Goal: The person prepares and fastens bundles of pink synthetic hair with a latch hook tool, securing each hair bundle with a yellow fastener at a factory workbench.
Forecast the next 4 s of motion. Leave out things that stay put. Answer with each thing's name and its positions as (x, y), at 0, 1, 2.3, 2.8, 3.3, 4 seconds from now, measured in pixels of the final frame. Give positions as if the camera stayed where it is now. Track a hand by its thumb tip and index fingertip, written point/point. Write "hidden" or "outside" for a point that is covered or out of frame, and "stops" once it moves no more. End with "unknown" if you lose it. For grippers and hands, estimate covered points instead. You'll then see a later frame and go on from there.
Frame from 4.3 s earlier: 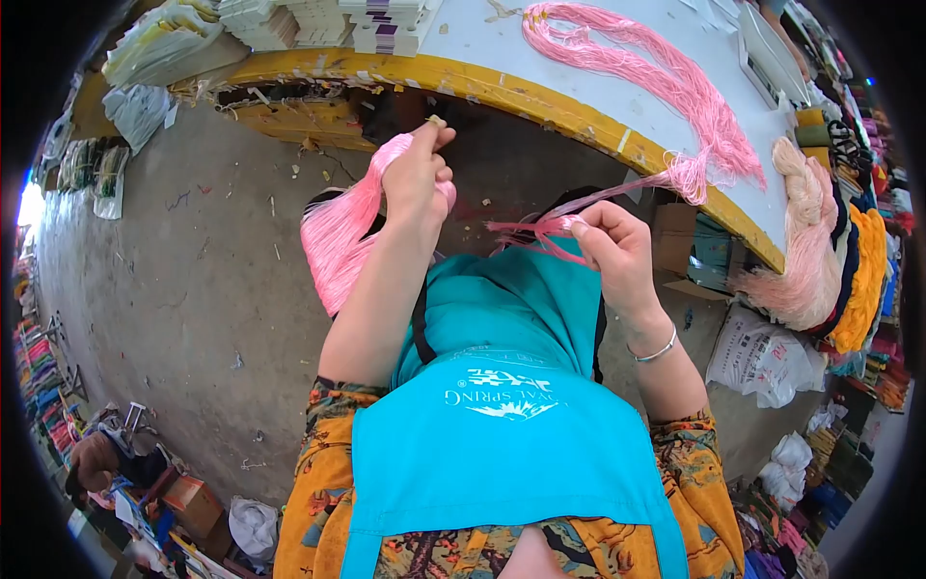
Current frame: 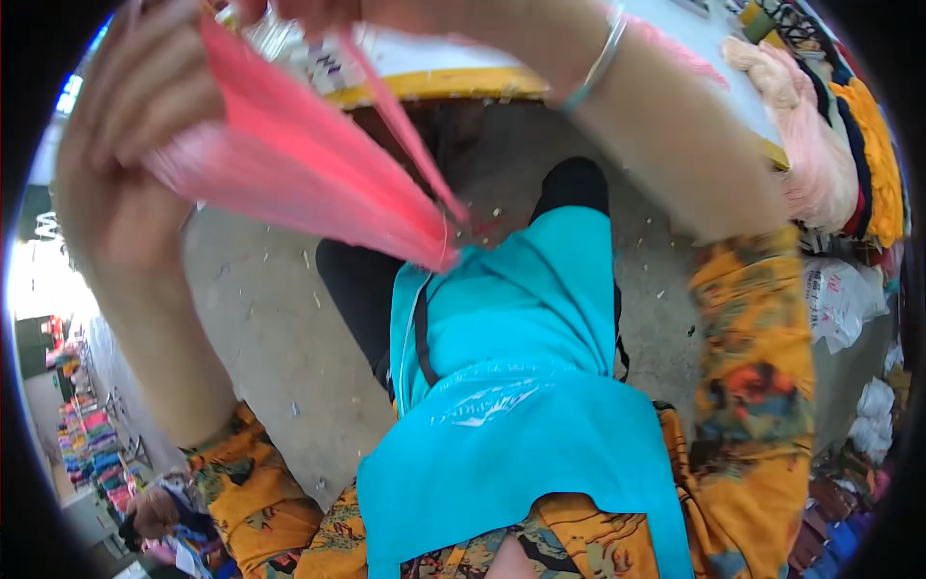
thick pink hair bundle: (297, 159) (356, 121) (299, 165) (228, 260) (174, 378) (355, 240)
thin pink hair strand: hidden hidden outside outside outside (433, 188)
right hand: (226, 6)/(227, 26) (698, 26)/(701, 19) outside unknown

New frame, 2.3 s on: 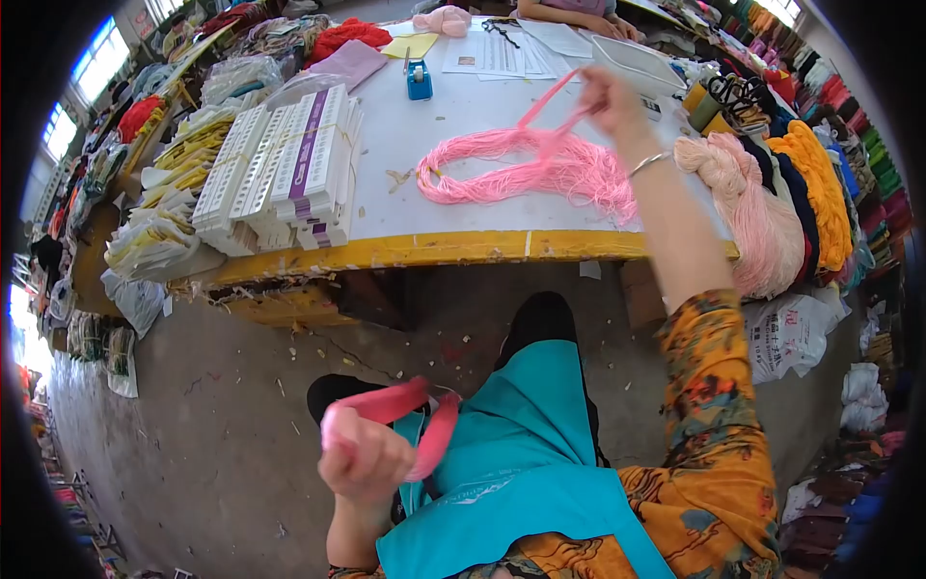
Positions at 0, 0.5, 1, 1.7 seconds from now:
thick pink hair bundle: (362, 410) (328, 506) outside (397, 443)
thin pink hair strand: (557, 113) (580, 155) (645, 340) (461, 397)

